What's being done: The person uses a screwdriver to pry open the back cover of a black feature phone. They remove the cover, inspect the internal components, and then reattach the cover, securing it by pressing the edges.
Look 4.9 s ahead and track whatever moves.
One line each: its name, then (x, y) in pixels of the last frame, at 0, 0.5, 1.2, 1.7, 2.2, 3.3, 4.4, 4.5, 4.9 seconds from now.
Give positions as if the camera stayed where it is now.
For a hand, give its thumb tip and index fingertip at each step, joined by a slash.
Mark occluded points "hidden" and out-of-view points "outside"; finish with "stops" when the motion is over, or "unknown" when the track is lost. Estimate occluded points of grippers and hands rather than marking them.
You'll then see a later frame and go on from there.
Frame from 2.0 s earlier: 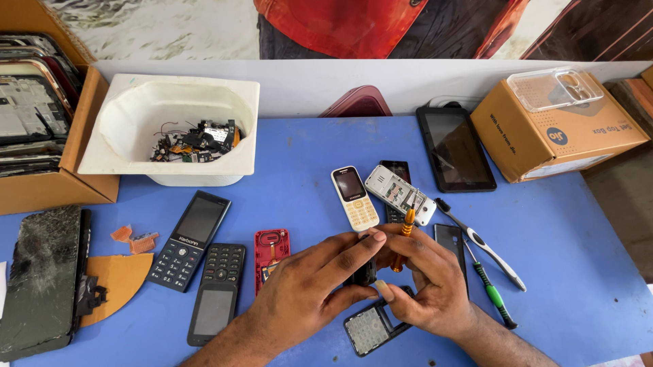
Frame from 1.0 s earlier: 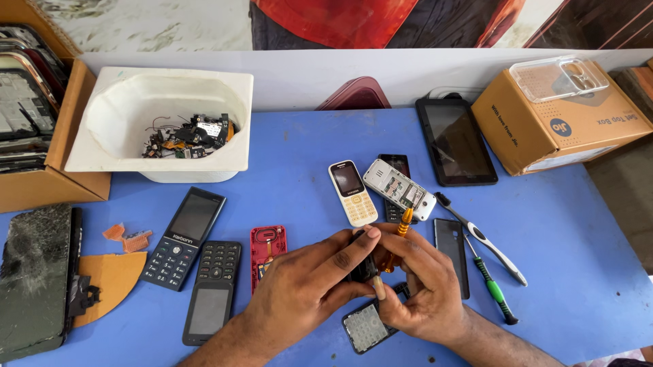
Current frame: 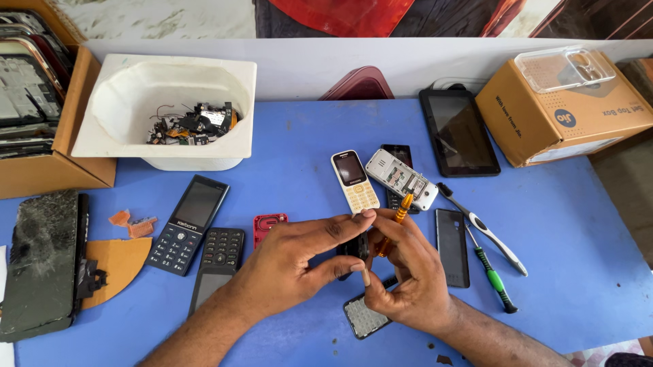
black feature phone: (356, 248) (357, 252) (357, 259) (355, 260) (359, 261) (352, 248) stops
orange precision screwdriver: (399, 217) (401, 220) (404, 227) (401, 232) (397, 229) (406, 222) (407, 226) stops
left hand: (359, 273)/(371, 215) (359, 282)/(372, 222) (361, 282)/(375, 222) (364, 282)/(367, 235) (360, 283)/(364, 236) (358, 280)/(368, 217) (359, 277)/(360, 214) stops
right hand: (360, 269)/(371, 217) (369, 270)/(372, 222) (367, 274)/(375, 225) (364, 278)/(373, 234) (373, 247)/(368, 228) (359, 264)/(369, 217) (366, 271)/(371, 226) stops

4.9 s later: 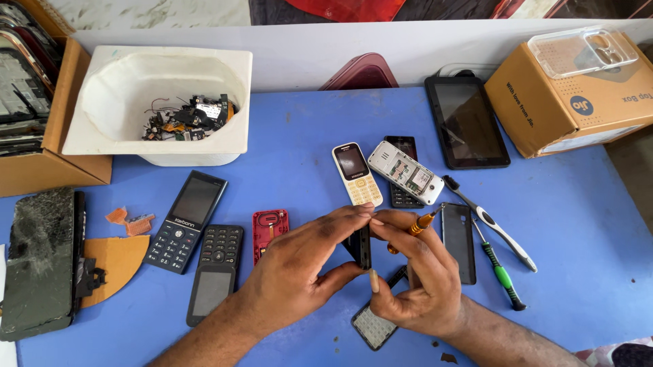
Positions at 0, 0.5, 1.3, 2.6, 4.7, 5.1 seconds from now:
black feature phone: (360, 244) (366, 244) (366, 247) (365, 251) hidden (340, 256)
orange precision screwdriver: (416, 227) (421, 233) (421, 236) (417, 244) hidden (387, 255)
left hand: (363, 276)/(364, 214) (366, 273)/(370, 209) (366, 274)/(367, 205) (371, 274)/(364, 212) (157, 360)/(122, 307) (344, 279)/(335, 220)
right hand: (368, 271)/(379, 222) (375, 268)/(385, 222) (368, 266)/(381, 223) (373, 268)/(378, 230) outside/(150, 347) (349, 272)/(350, 240)

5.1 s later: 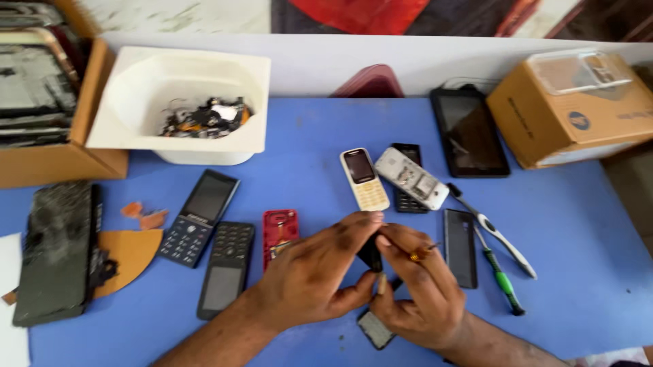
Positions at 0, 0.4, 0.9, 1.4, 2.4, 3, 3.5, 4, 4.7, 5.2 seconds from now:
black feature phone: (371, 253) (386, 251) (388, 256) (384, 254) (381, 251) (381, 251) (381, 249) (383, 250) (377, 251) (381, 235)
orange precision screwdriver: (418, 254) (443, 249) (457, 233) (453, 233) (443, 220) (441, 231) (442, 228) (438, 211) (475, 252) (487, 252)
left hand: (373, 275)/(370, 217) (392, 273)/(389, 217) (393, 274)/(396, 228) (388, 274)/(387, 222) (384, 271)/(387, 222) (388, 273)/(387, 220) (384, 269)/(388, 221) (385, 272)/(390, 226) (386, 281)/(387, 220) (368, 251)/(400, 216)
right hand: (378, 269)/(383, 237) (388, 268)/(405, 233) (400, 267)/(420, 219) (391, 283)/(418, 221) (399, 276)/(407, 222) (389, 284)/(400, 230) (389, 278)/(402, 226) (397, 262)/(398, 219) (486, 298)/(456, 229) (492, 265)/(459, 233)

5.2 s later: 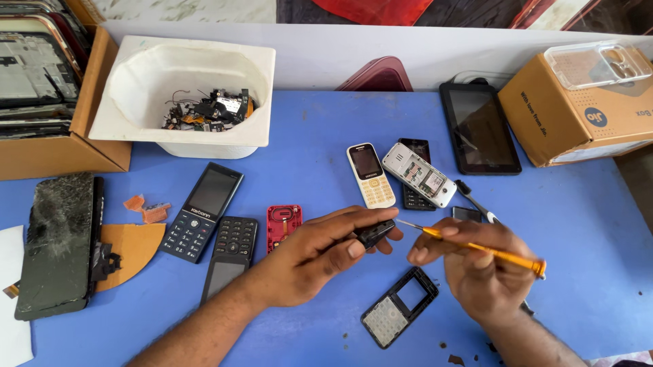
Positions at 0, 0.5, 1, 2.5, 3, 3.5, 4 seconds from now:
black feature phone: (372, 233) (362, 261) (370, 249) (368, 241) (363, 241) (360, 243) (363, 252)
orange precision screwdriver: (477, 249) (447, 249) (423, 233) (413, 261) (403, 265) stops
left hand: (359, 249)/(392, 214) (357, 237)/(388, 236) (363, 238)/(378, 233) (363, 279)/(368, 183) (355, 283)/(365, 186) (345, 290)/(365, 187) (349, 291)/(377, 202)
right hand: (483, 262)/(451, 230) (407, 256)/(417, 245) (381, 285)/(394, 234) (365, 275)/(374, 255) (363, 273)/(364, 258) (359, 276)/(359, 265) (361, 281)/(366, 268)

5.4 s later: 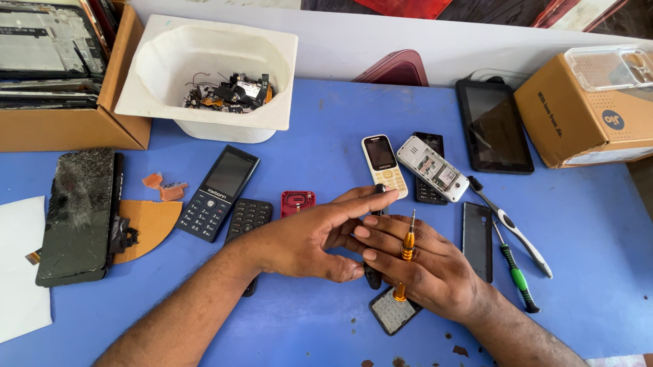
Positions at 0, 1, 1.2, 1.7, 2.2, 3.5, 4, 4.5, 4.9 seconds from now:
left hand: (358, 277)/(397, 192) (357, 281)/(401, 196) (357, 284)/(398, 196) (353, 289)/(398, 192) (356, 283)/(393, 186) (352, 290)/(394, 190) stops

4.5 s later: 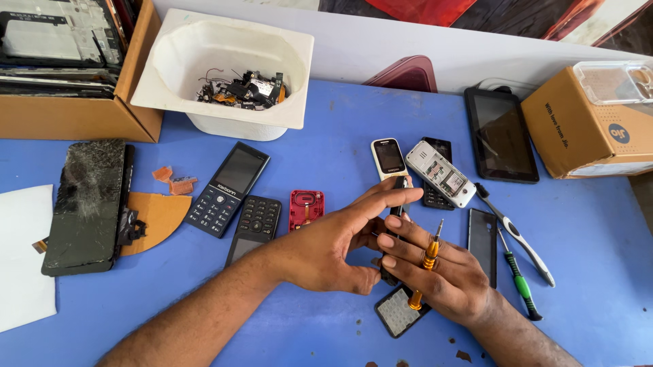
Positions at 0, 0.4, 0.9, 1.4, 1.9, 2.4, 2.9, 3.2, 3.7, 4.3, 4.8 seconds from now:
black feature phone: (395, 229) (394, 229) (391, 218) (375, 189) (382, 192) (384, 194) (385, 194) (382, 192) stops
orange precision screwdriver: (428, 264) (425, 260) (433, 244) (460, 276) (441, 271) (441, 273) (441, 274) (438, 277) (441, 273) (448, 271) (450, 271)
left hand: (370, 289)/(417, 188) (368, 285)/(415, 187) (379, 257)/(400, 168) (370, 211)/(363, 150) (378, 215)/(370, 154) (383, 222)/(373, 155) (381, 225)/(372, 154) (382, 225)/(368, 153) (382, 224)/(366, 157) (379, 216)/(361, 154) (380, 217)/(363, 154)
right hand: (387, 274)/(390, 258) (386, 273)/(388, 255) (385, 277)/(399, 233) (476, 308)/(444, 248) (429, 295)/(416, 246) (423, 290)/(416, 245) (425, 279)/(416, 243) (430, 268)/(420, 245) (432, 266)/(421, 243) (440, 258)/(429, 241) (442, 254)/(432, 241)

